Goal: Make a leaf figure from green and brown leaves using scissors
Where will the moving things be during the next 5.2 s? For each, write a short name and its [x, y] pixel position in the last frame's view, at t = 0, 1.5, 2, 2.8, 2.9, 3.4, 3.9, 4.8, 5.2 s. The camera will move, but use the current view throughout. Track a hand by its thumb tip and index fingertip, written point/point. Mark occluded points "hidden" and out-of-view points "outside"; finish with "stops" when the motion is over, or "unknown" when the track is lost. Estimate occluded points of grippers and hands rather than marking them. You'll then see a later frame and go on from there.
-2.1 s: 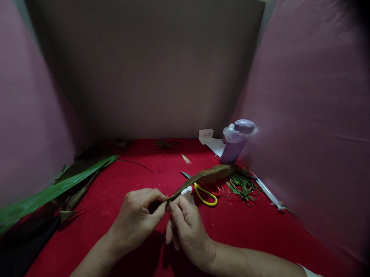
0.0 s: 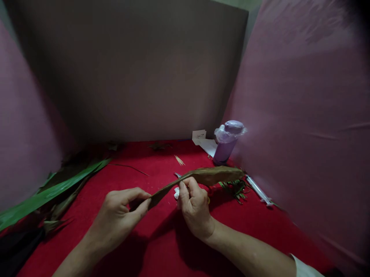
long brown leaf: [190, 175] [162, 178] [148, 166] [137, 179] [137, 179] [139, 180] [121, 174] [146, 175] [162, 178]
scissors with yellow and red handles: [178, 175] [178, 175] [178, 175] [178, 175] [178, 175] [178, 175] [178, 175] [200, 191] [178, 183]
wooden toothpick: [179, 178] [222, 144] [202, 123] [193, 146] [192, 149] [182, 152] [175, 158] [187, 162] [187, 162]
left hand: [151, 201]/[153, 205] [116, 194]/[112, 199] [106, 192]/[105, 196] [105, 192]/[105, 197] [106, 191]/[105, 197] [106, 189]/[106, 194] [93, 176]/[93, 174] [145, 193]/[139, 189] [161, 205]/[153, 200]
right hand: [182, 184]/[180, 192] [224, 146]/[220, 150] [206, 126]/[206, 128] [196, 144]/[198, 141] [195, 150]/[196, 147] [183, 162]/[183, 158] [180, 159]/[178, 162] [202, 198]/[198, 181] [165, 185]/[172, 174]

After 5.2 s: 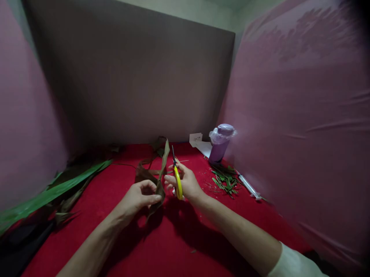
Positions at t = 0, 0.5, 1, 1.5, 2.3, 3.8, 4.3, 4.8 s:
long brown leaf: [162, 174] [168, 178] [167, 176] [165, 177] [152, 174] [152, 177] stops
scissors with yellow and red handles: [177, 174] [177, 175] [177, 177] [176, 179] [183, 205] [177, 216] stops
left hand: [161, 197]/[155, 193] [162, 192]/[158, 195] [169, 192]/[165, 188] [170, 199]/[166, 198] [158, 186]/[153, 187] [155, 187]/[154, 187] stops
right hand: [165, 178]/[171, 170] [167, 180]/[173, 171] [168, 186]/[171, 172] [166, 188]/[170, 172] [170, 224]/[175, 204] [170, 224]/[179, 211] [174, 220]/[180, 211] [173, 220]/[179, 211]

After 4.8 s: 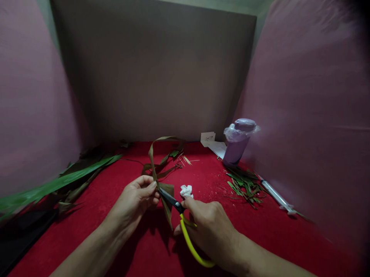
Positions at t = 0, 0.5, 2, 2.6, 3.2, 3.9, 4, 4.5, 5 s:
long brown leaf: [154, 171] [154, 172] [153, 172] [153, 170] [155, 172] [155, 171] [155, 171] [158, 172] [179, 181]
scissors with yellow and red handles: [183, 220] [183, 220] [183, 220] [183, 219] [184, 218] [184, 217] [184, 217] [203, 206] [194, 206]
left hand: [159, 184]/[155, 185] [160, 184]/[155, 185] [158, 184]/[155, 184] [158, 184]/[155, 184] [159, 185]/[159, 184] [161, 184]/[159, 184] [161, 184]/[159, 184] [163, 184]/[161, 187] [182, 200]/[179, 206]
right hand: [178, 224]/[185, 215] [177, 224]/[186, 217] [167, 253]/[181, 212] [167, 255]/[181, 214] [169, 239]/[182, 215] [175, 230]/[181, 215] [172, 243]/[181, 213] [186, 203]/[192, 190] [182, 208]/[184, 191]

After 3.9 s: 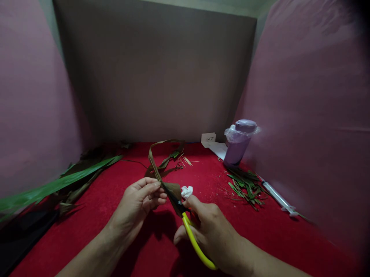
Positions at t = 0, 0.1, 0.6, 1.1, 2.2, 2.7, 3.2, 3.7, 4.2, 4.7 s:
long brown leaf: [156, 172] [156, 172] [159, 173] [180, 182] [186, 193] [178, 186] [166, 173] [163, 171] [162, 173] [166, 175]
scissors with yellow and red handles: [185, 219] [185, 219] [205, 207] [195, 208] [221, 169] [214, 173] [192, 216] [201, 204] [200, 206] [200, 202]
left hand: [162, 185]/[160, 185] [162, 185]/[160, 185] [165, 185]/[162, 188] [184, 201]/[181, 207] [183, 210]/[180, 211] [179, 200]/[176, 203] [169, 188]/[167, 191] [166, 185]/[163, 185] [173, 190]/[169, 193] [173, 191]/[170, 195]
right hand: [176, 232]/[182, 217] [173, 245]/[183, 214] [188, 204]/[193, 191] [183, 209]/[185, 192] [216, 167]/[218, 159] [208, 170]/[213, 162] [178, 225]/[187, 205] [185, 208]/[194, 195] [184, 216]/[192, 194] [185, 208]/[192, 194]

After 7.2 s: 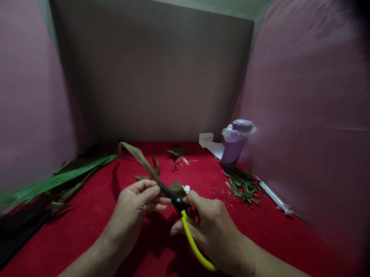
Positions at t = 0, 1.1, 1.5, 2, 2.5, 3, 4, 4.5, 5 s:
right hand: [173, 230]/[182, 212] [171, 233]/[180, 210] [169, 239]/[178, 207] [172, 232]/[180, 212] [173, 232]/[181, 216] [168, 246]/[178, 209] [170, 232]/[182, 213] [174, 229]/[183, 219] [166, 250]/[179, 211]

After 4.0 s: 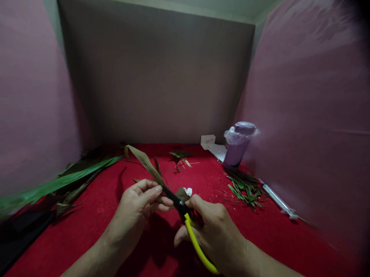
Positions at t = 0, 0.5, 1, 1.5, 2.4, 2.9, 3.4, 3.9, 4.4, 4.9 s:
left hand: [165, 187]/[162, 189] [166, 187]/[163, 188] [167, 188]/[165, 188] [169, 190]/[164, 190] [162, 183]/[162, 189] [163, 186]/[164, 189] [164, 186]/[164, 190] [164, 186]/[163, 189] [166, 188]/[169, 192] [168, 189]/[169, 193]
right hand: [173, 235]/[185, 216] [177, 232]/[186, 222] [169, 253]/[182, 214] [170, 241]/[184, 219] [170, 253]/[183, 220] [170, 257]/[178, 212] [172, 240]/[181, 222] [172, 247]/[181, 219] [170, 257]/[181, 218] [176, 234]/[181, 220]

